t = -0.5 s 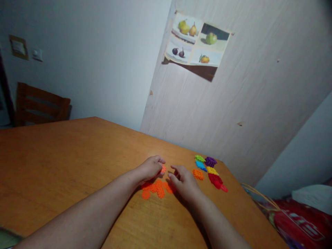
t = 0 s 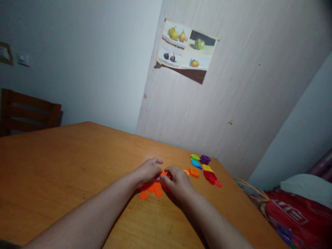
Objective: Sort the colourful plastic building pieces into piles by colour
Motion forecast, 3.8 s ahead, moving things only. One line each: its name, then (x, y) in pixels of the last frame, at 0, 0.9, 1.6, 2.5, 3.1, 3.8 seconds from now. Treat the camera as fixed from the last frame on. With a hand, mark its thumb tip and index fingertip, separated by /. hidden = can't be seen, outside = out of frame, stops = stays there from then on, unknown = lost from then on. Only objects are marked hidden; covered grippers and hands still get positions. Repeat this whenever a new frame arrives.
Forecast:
orange snowflake piece: (165, 174) (193, 179) hidden hidden hidden hidden
orange snowflake piece: hidden hidden hidden (178, 188) (178, 187) (194, 179)
left hand: (163, 173)/(163, 163) (160, 169)/(159, 169) (163, 179)/(165, 177) (158, 161)/(157, 162) (158, 164)/(157, 165) (159, 165)/(157, 166)
right hand: (164, 177)/(164, 173) (199, 180)/(195, 181) (176, 183)/(174, 177) (180, 186)/(182, 188) (181, 184)/(181, 182) (200, 178)/(198, 182)

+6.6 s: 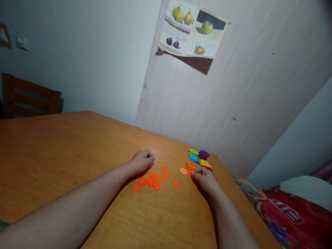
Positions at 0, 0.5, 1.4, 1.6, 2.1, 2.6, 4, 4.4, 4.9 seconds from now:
orange snowflake piece: (175, 184) (175, 184) (190, 173) (191, 174) (191, 173) (190, 173) hidden hidden hidden
orange snowflake piece: (164, 180) (164, 180) (164, 180) (164, 180) (164, 180) (164, 180) (170, 183) (191, 173) (191, 174)
right hand: (193, 176)/(195, 178) (191, 176)/(192, 177) (190, 172)/(193, 174) (196, 172)/(197, 174) (194, 173)/(194, 175) (191, 172)/(192, 175) (168, 186)/(171, 183) (192, 170)/(193, 171) (194, 170)/(195, 173)

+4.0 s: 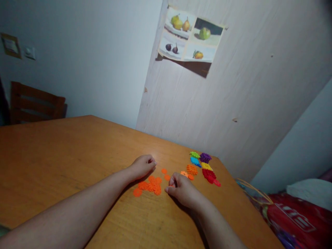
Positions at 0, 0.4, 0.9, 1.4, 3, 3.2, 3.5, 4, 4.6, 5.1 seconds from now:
orange snowflake piece: (171, 187) (193, 176) (192, 177) (192, 176) hidden hidden hidden hidden hidden hidden
orange snowflake piece: (167, 177) (167, 177) (167, 177) (167, 177) (191, 175) hidden hidden hidden hidden hidden
orange snowflake piece: (164, 172) (164, 172) (164, 172) (164, 172) (164, 172) (164, 172) (164, 172) (167, 175) (167, 180) (183, 174)
left hand: (157, 164)/(154, 168) (157, 164)/(154, 168) (156, 164)/(153, 169) (156, 164)/(154, 168) (156, 165)/(154, 169) (156, 165)/(154, 169) (163, 169)/(161, 173) (166, 178)/(168, 168) (166, 177)/(167, 169) (164, 173)/(164, 167)
right hand: (169, 190)/(172, 187) (193, 173)/(195, 175) (195, 173)/(196, 176) (194, 174)/(195, 176) (192, 172)/(192, 175) unknown

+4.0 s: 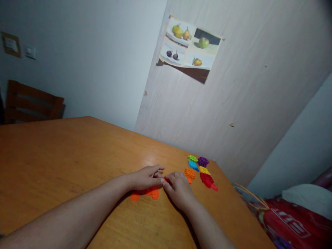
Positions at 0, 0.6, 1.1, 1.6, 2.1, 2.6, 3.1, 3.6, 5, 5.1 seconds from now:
orange snowflake piece: (165, 179) (165, 184) (181, 177) (189, 180) (187, 180) hidden hidden hidden hidden hidden
orange snowflake piece: hidden hidden hidden hidden hidden hidden (157, 195) (158, 192) (187, 182) (189, 182)
left hand: (164, 182)/(166, 172) (164, 181)/(165, 173) (162, 177)/(162, 171) (160, 170)/(158, 169) (159, 170)/(157, 169) (159, 170)/(157, 171) (158, 168)/(156, 169) (155, 170)/(155, 171) stops
right hand: (164, 183)/(164, 183) (165, 187)/(168, 186) (183, 176)/(184, 178) (192, 177)/(194, 179) (186, 177)/(192, 182) (189, 179)/(192, 185) (187, 177)/(188, 182) (158, 197)/(161, 195) (173, 181)/(171, 183) (166, 185)/(164, 181)

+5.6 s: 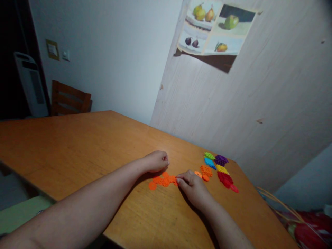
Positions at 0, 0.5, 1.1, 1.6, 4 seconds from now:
orange snowflake piece: (175, 181) (204, 172) (207, 177) (206, 176) hidden
orange snowflake piece: hidden hidden hidden (179, 180) (206, 176)
left hand: (168, 167)/(165, 167) (161, 190)/(165, 178) (172, 171)/(171, 171) stops
right hand: (178, 179)/(176, 181) (206, 169)/(209, 176) (210, 174)/(212, 181) (206, 174)/(209, 180) (207, 180)/(212, 184)

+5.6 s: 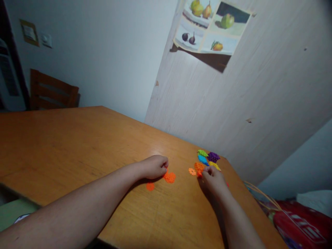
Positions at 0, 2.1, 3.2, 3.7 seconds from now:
orange snowflake piece: (171, 179) (199, 174) stops
left hand: (164, 171)/(166, 171) (164, 175)/(166, 172) (168, 178)/(169, 175) (167, 179)/(169, 174)
right hand: (202, 174)/(203, 176) (200, 172)/(200, 174) (177, 183)/(176, 179) (174, 183)/(174, 179)

